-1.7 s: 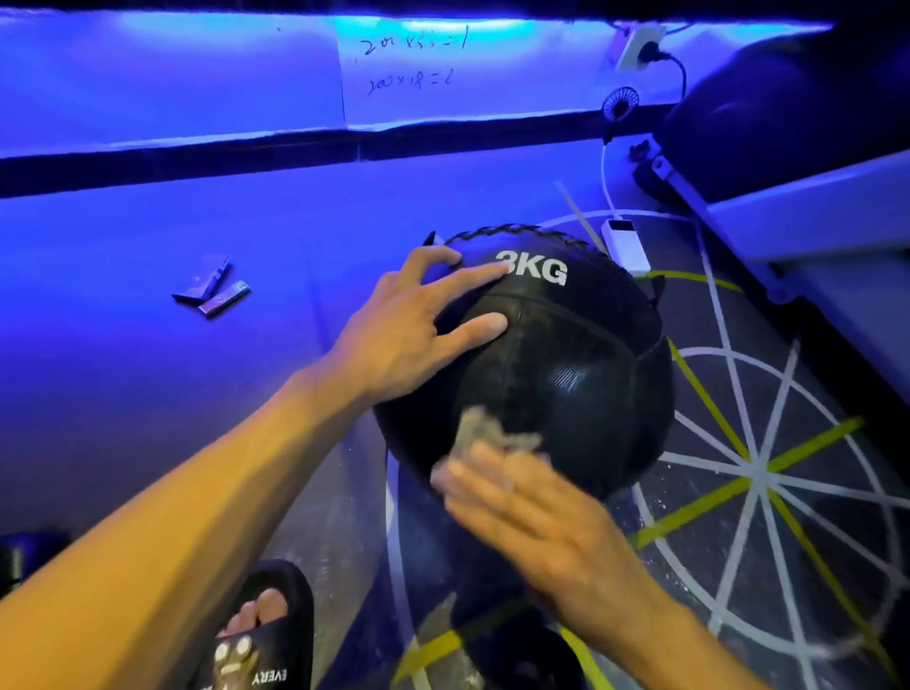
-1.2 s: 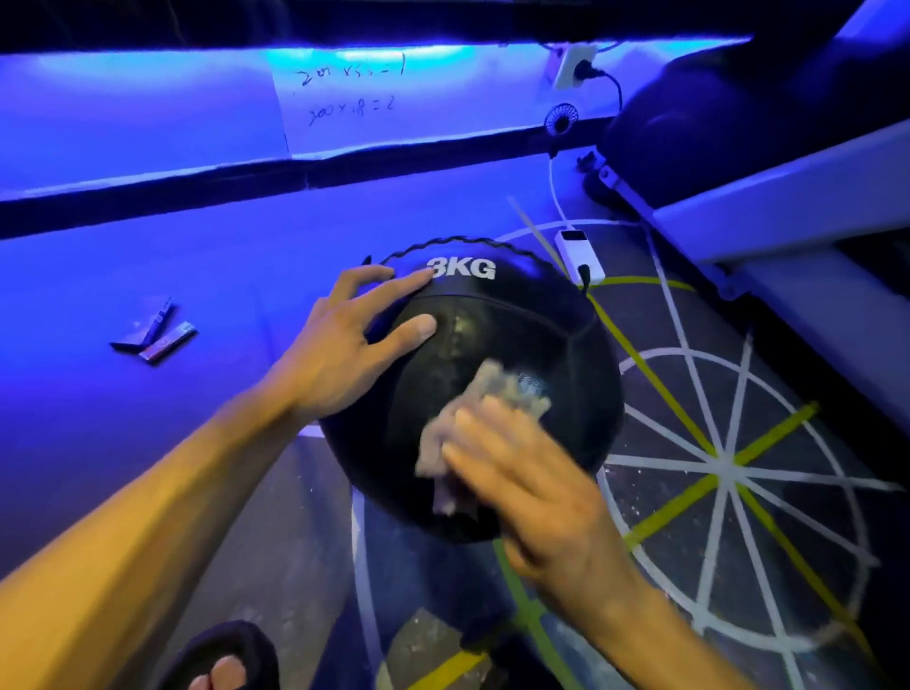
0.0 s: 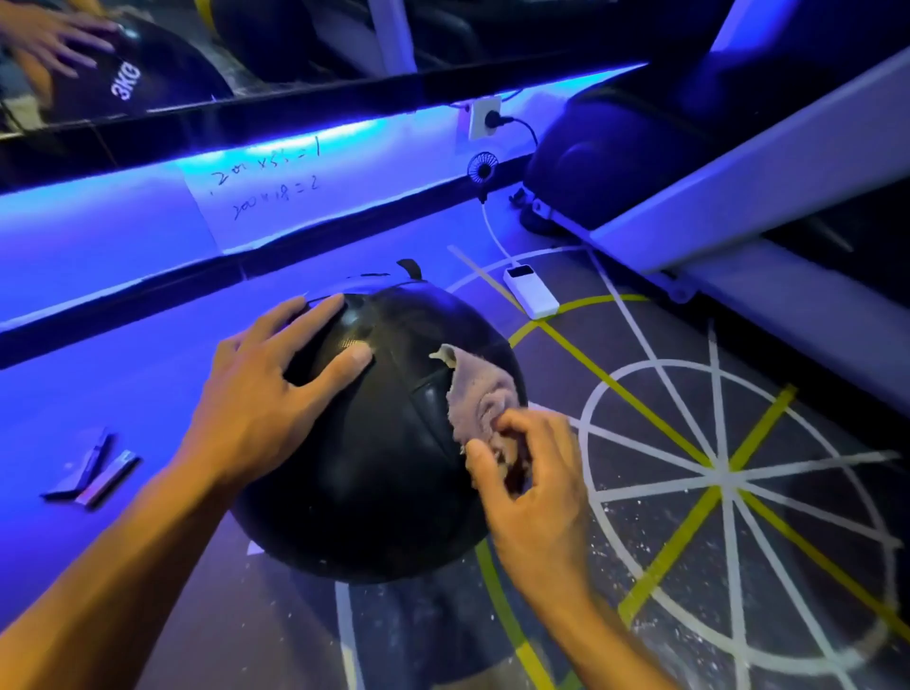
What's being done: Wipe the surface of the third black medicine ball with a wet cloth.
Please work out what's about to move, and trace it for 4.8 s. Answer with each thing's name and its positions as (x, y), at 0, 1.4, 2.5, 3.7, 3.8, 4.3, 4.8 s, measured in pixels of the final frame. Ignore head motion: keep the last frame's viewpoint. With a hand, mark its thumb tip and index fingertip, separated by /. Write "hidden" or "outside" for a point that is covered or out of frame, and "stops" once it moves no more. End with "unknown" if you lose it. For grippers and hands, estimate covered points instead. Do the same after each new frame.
black 3 kg medicine ball: (378, 430) (323, 369) (233, 402) (207, 454) (203, 463) (139, 520) (120, 530)
grey cleaning cloth: (481, 403) (362, 417) (423, 439) (353, 437) (372, 459) (347, 493) (285, 387)
left hand: (360, 350)/(341, 290) (295, 289)/(249, 257) (82, 383)/(75, 361) (145, 436)/(108, 361) (139, 459)/(94, 380) outside (73, 519)/(28, 430)
right hand: (474, 449)/(492, 432) (376, 444)/(379, 437) (431, 455)/(431, 460) (352, 447)/(355, 452) (372, 441)/(373, 449) (336, 502)/(334, 496) (280, 421)/(278, 374)

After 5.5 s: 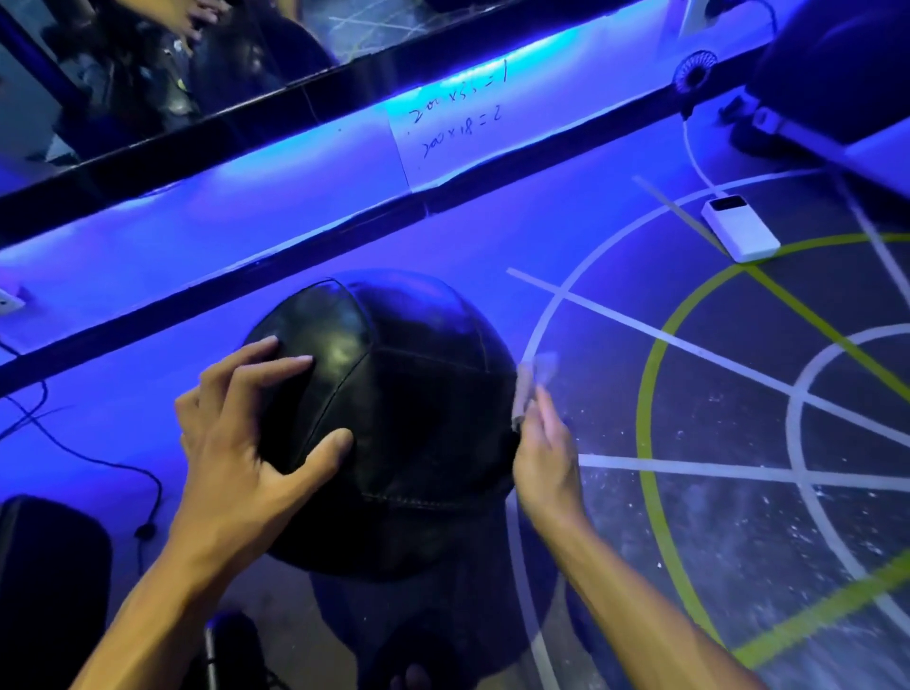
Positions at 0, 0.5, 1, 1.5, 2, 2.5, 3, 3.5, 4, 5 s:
black 3 kg medicine ball: (373, 424) (357, 435) (429, 421) (414, 410) (413, 359) (415, 347) (397, 392) (412, 456) (419, 463) (426, 483)
grey cleaning cloth: (533, 387) (527, 449) (574, 367) (551, 362) (523, 427) (444, 439) (535, 383) (562, 351) (490, 320) (544, 312)
left hand: (342, 435)/(315, 367) (226, 387)/(235, 367) (381, 410)/(348, 320) (337, 391)/(309, 322) (379, 257)/(350, 234) (380, 236)/(350, 222) (332, 335)/(307, 289) (336, 432)/(304, 351) (353, 467)/(306, 374) (380, 511)/(334, 408)
right hand: (531, 399)/(528, 374) (514, 451)/(497, 458) (571, 391)/(573, 336) (533, 411)/(541, 356) (502, 440)/(527, 398) (465, 483)/(444, 450) (537, 404)/(535, 354) (570, 356)/(556, 332) (425, 362)/(412, 319) (541, 306)/(537, 333)

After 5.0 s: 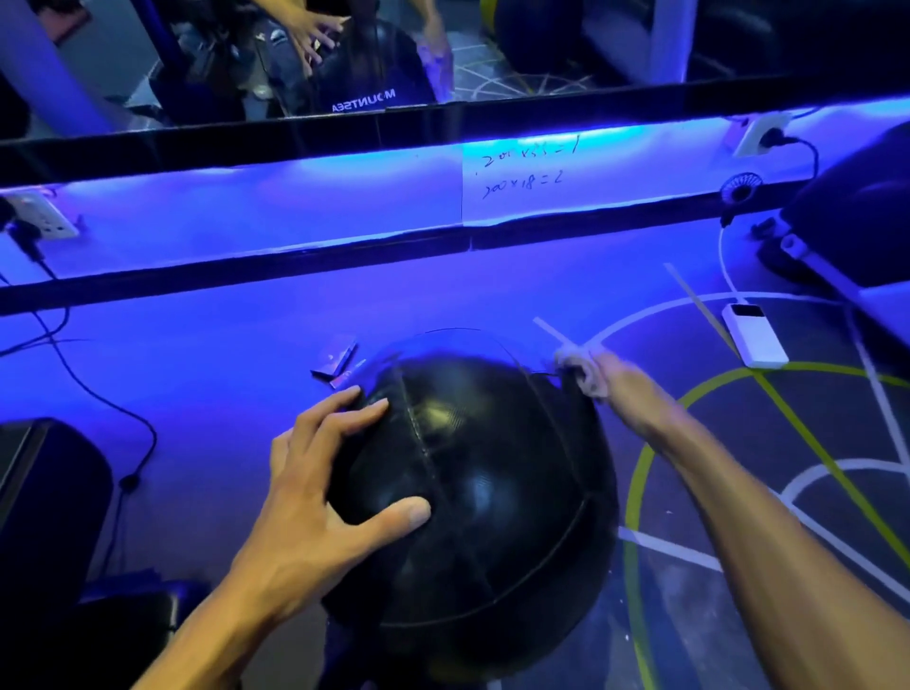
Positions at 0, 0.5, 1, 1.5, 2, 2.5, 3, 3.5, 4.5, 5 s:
black 3 kg medicine ball: (466, 501) (446, 491) (436, 415) (444, 413) (430, 415) (427, 424) (453, 440) (469, 419) (501, 406) (504, 405)
grey cleaning cloth: (580, 370) (611, 430) (616, 388) (649, 368) (557, 425) (543, 329) (593, 452) (533, 400) (497, 371) (552, 406)
left hand: (422, 516)/(394, 412) (324, 417)/(356, 440) (335, 378)/(318, 325) (387, 360)/(370, 301) (363, 369)/(345, 309) (349, 390)/(337, 323) (389, 431)/(373, 346) (437, 343)/(438, 298) (443, 249)/(491, 282) (395, 256)/(468, 287)
right hand: (578, 364)/(570, 387) (595, 433)/(571, 436) (608, 434)/(616, 442) (683, 362)/(701, 319) (563, 365)/(563, 342) (493, 325)/(474, 294) (586, 414)/(565, 417) (459, 481)/(435, 420) (488, 420)/(471, 397) (527, 459)/(506, 431)

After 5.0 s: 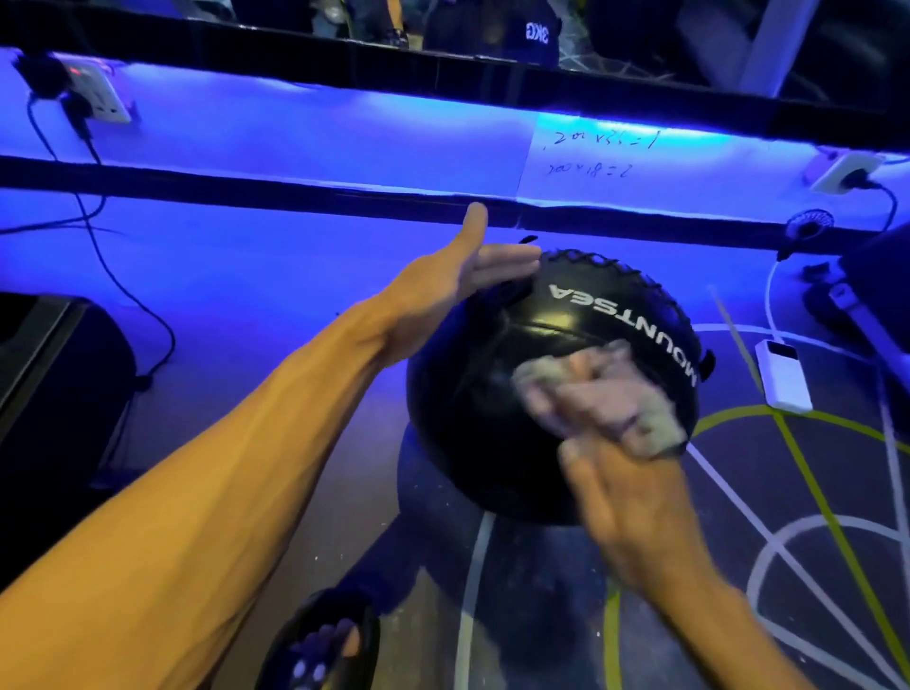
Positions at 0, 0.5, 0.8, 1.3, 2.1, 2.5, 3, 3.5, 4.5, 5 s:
black 3 kg medicine ball: (552, 387) (575, 351) (578, 346) (582, 333) (564, 415) (588, 476) (617, 559) (592, 570) (539, 553) (498, 471)
grey cleaning cloth: (600, 398) (639, 335) (591, 327) (554, 376) (597, 509) (719, 428) (724, 436) (674, 398) (668, 415) (596, 414)
left hand: (479, 210)/(539, 259) (437, 292)/(487, 309) (476, 272)/(500, 291) (490, 236)/(525, 264) (524, 281)/(500, 246) (573, 454)/(540, 364) (611, 602)/(605, 444) (516, 602)/(531, 466) (442, 442)/(446, 407) (404, 429)/(397, 343)
right hand: (564, 445)/(545, 413) (548, 400)/(539, 351) (590, 354)/(597, 288) (534, 426)/(508, 392) (595, 540)/(611, 493) (725, 438)/(740, 407) (686, 399)/(673, 360) (602, 383)/(577, 368) (661, 407)/(618, 425) (611, 410)/(614, 353)

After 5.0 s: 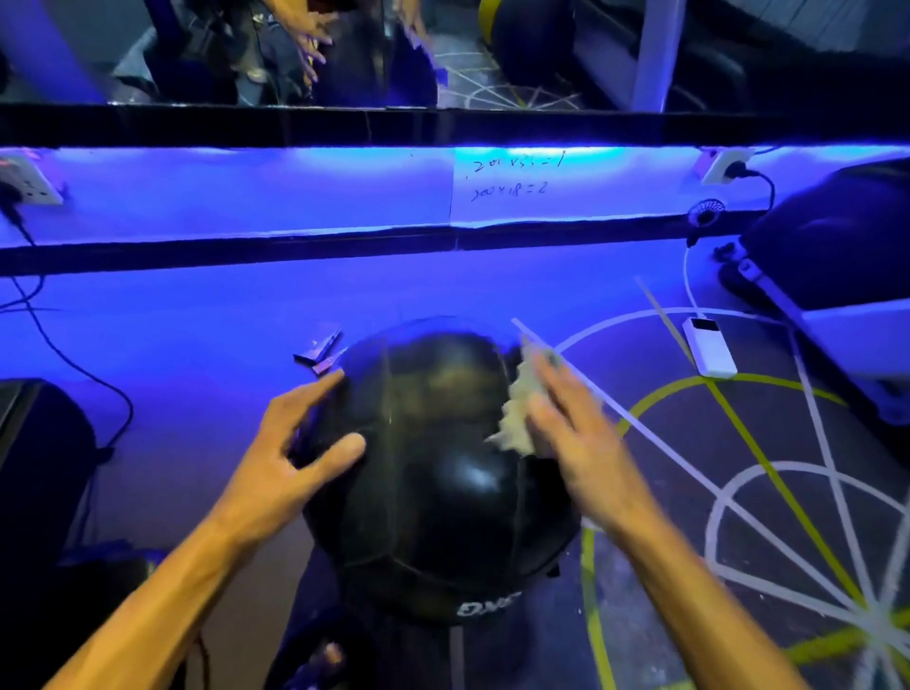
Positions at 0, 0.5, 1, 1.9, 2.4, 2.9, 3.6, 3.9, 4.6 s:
black 3 kg medicine ball: (444, 469) (447, 462) (411, 453) (419, 406) (520, 394) outside outside outside outside
grey cleaning cloth: (523, 405) (453, 405) (497, 395) (549, 453) (640, 506) outside outside outside outside
left hand: (351, 445)/(340, 372) (366, 450)/(348, 377) (293, 393)/(304, 365) (324, 371)/(331, 385) (440, 343)/(415, 305) (904, 394)/(839, 400) outside outside outside
right hand: (532, 399)/(533, 351) (439, 408)/(427, 350) (508, 402)/(508, 359) (560, 428)/(536, 426) (658, 451)/(616, 435) outside outside outside outside

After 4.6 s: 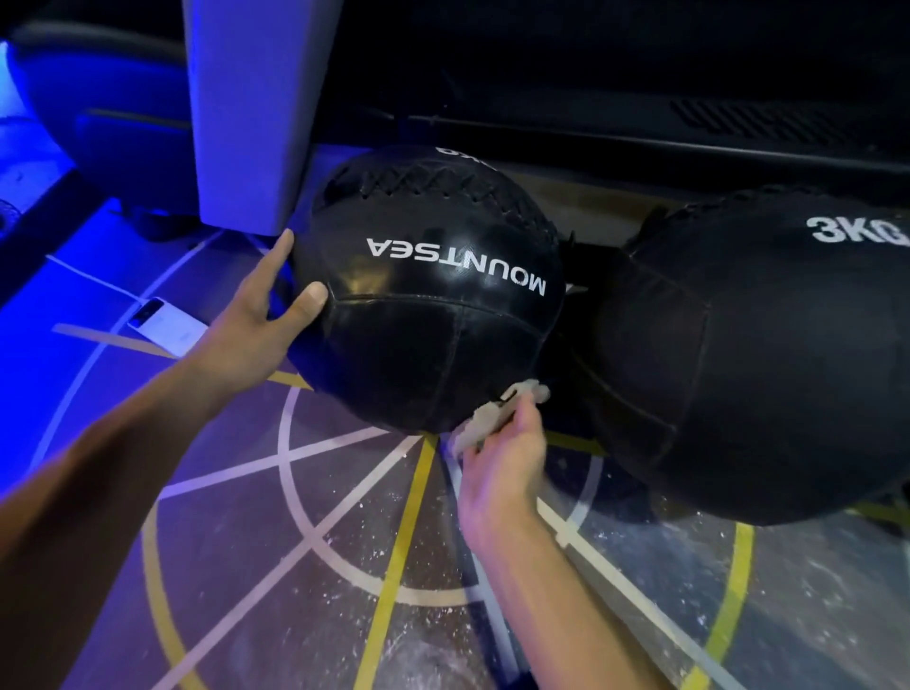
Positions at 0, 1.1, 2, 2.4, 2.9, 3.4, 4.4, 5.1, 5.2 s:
black 3 kg medicine ball: (424, 292) (424, 290) (411, 288) (403, 288) (397, 292) (396, 288) (370, 297) (387, 301) (383, 299)
grey cleaning cloth: (495, 415) (539, 300) (468, 232) (453, 230) (425, 244) (434, 357) (324, 314) (332, 344) (342, 324)
left hand: (321, 280)/(285, 225) (317, 282)/(285, 225) (303, 291)/(269, 245) (303, 285)/(267, 241) (303, 280)/(268, 238) (240, 291)/(269, 276) (96, 356)/(186, 334) (271, 313)/(290, 275) (263, 314)/(287, 282)
right hand: (530, 391)/(498, 382) (500, 318)/(537, 273) (439, 269)/(423, 216) (431, 291)/(420, 226) (392, 297)/(382, 229) (455, 416)/(379, 381) (283, 379)/(245, 324) (333, 394)/(305, 375) (366, 320)/(334, 298)

